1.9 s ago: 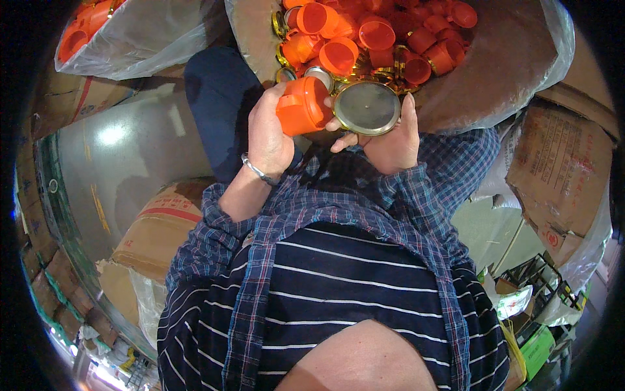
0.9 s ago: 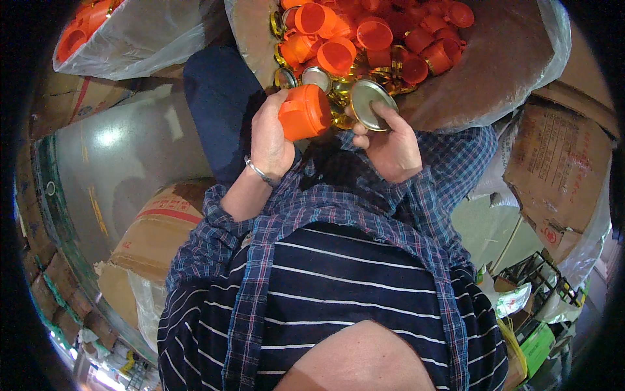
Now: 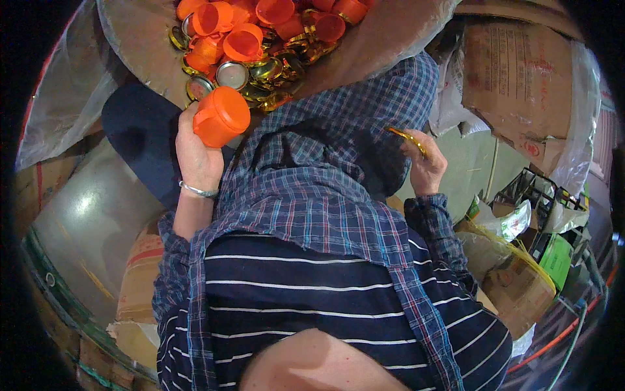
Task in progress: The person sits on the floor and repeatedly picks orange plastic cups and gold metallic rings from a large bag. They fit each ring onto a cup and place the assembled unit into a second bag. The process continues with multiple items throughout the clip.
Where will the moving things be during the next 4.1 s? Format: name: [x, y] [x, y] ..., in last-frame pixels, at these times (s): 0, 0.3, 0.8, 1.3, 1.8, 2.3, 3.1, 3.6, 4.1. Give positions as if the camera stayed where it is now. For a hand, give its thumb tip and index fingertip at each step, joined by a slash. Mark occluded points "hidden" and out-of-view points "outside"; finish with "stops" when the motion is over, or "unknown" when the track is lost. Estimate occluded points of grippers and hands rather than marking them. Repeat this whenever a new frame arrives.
orange plastic cup with handle: [222, 116] [227, 117] [233, 117] [231, 118] [225, 107] [230, 100] [230, 91] [231, 84] [235, 79]
gold metallic cap: [406, 140] [407, 136] [401, 166] [396, 165] [389, 165] [377, 164] [377, 164] hidden hidden
gold metallic cap: hidden hidden hidden hidden [261, 45] [247, 88] [257, 78] [253, 73] [261, 70]
left hand: [192, 105]/[200, 99] [196, 105]/[206, 99] [203, 105]/[214, 99] [204, 106]/[213, 101] [191, 99]/[206, 88] [188, 89]/[213, 72] [229, 91]/[239, 74] [201, 66]/[232, 61] [202, 56]/[232, 52]
right hand: [406, 144]/[408, 134] [407, 144]/[409, 136] [422, 141]/[425, 139] [268, 75]/[273, 67] [269, 30]/[268, 23] [225, 108]/[230, 44] [262, 57]/[245, 49] [237, 81]/[248, 39] [238, 88]/[253, 37]

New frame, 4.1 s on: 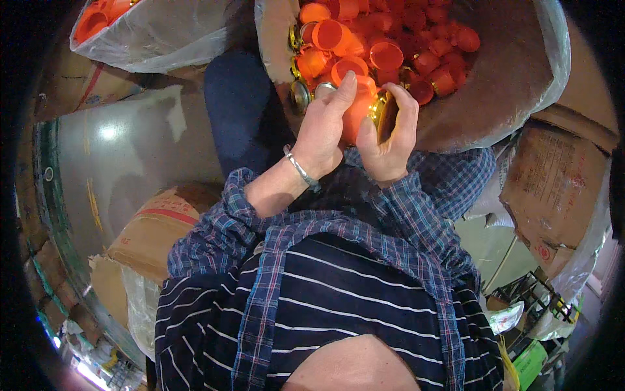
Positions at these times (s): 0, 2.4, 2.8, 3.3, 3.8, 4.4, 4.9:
orange plastic cup with handle: [350, 69] [350, 69] [346, 84] [285, 81] [287, 94] [310, 102] [334, 121]
gold metallic cap: [325, 92] [325, 92] [325, 92] [325, 92] [338, 96] [377, 92] [358, 118]
right hand: [357, 118]/[389, 85] [347, 85]/[355, 84] [363, 83]/[359, 86] [329, 109]/[330, 98] [331, 111]/[329, 103] [408, 87]/[392, 83] [371, 95]/[367, 86]

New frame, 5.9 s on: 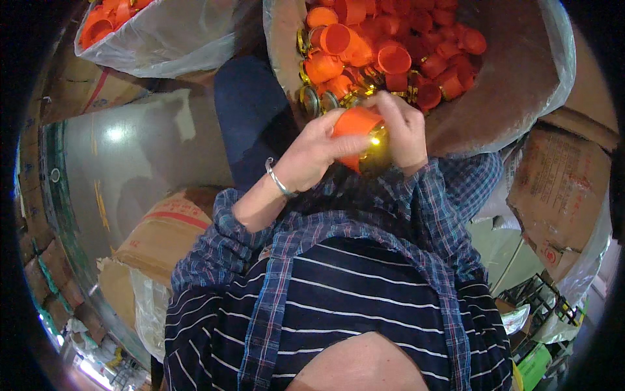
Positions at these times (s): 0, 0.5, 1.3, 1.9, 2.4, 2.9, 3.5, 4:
orange plastic cup with handle: [356, 135] [366, 139] [374, 113] [342, 80] hidden hidden hidden hidden
gold metallic cap: [377, 149] [379, 158] [376, 113] [373, 85] hidden hidden hidden hidden
orange plastic cup with handle: [338, 40] [338, 40] [338, 40] [338, 40] [338, 40] [355, 49] [376, 114] [374, 116]
gold metallic cap: [309, 101] [309, 101] [309, 101] [309, 97] [309, 96] [393, 105] [404, 114] [398, 107]
left hand: [362, 136]/[366, 118] [377, 178]/[364, 124] [381, 148]/[375, 123] [321, 63]/[334, 68] [312, 6]/outside [349, 37]/[348, 42] [362, 83]/[376, 78] [382, 102]/[388, 102]
right hand: [377, 102]/[369, 104] [396, 106]/[370, 106] [398, 97]/[376, 89] [360, 94]/[385, 65] [305, 120]/[309, 104] [405, 109]/[401, 97] [388, 121]/[414, 82] [398, 106]/[399, 90]

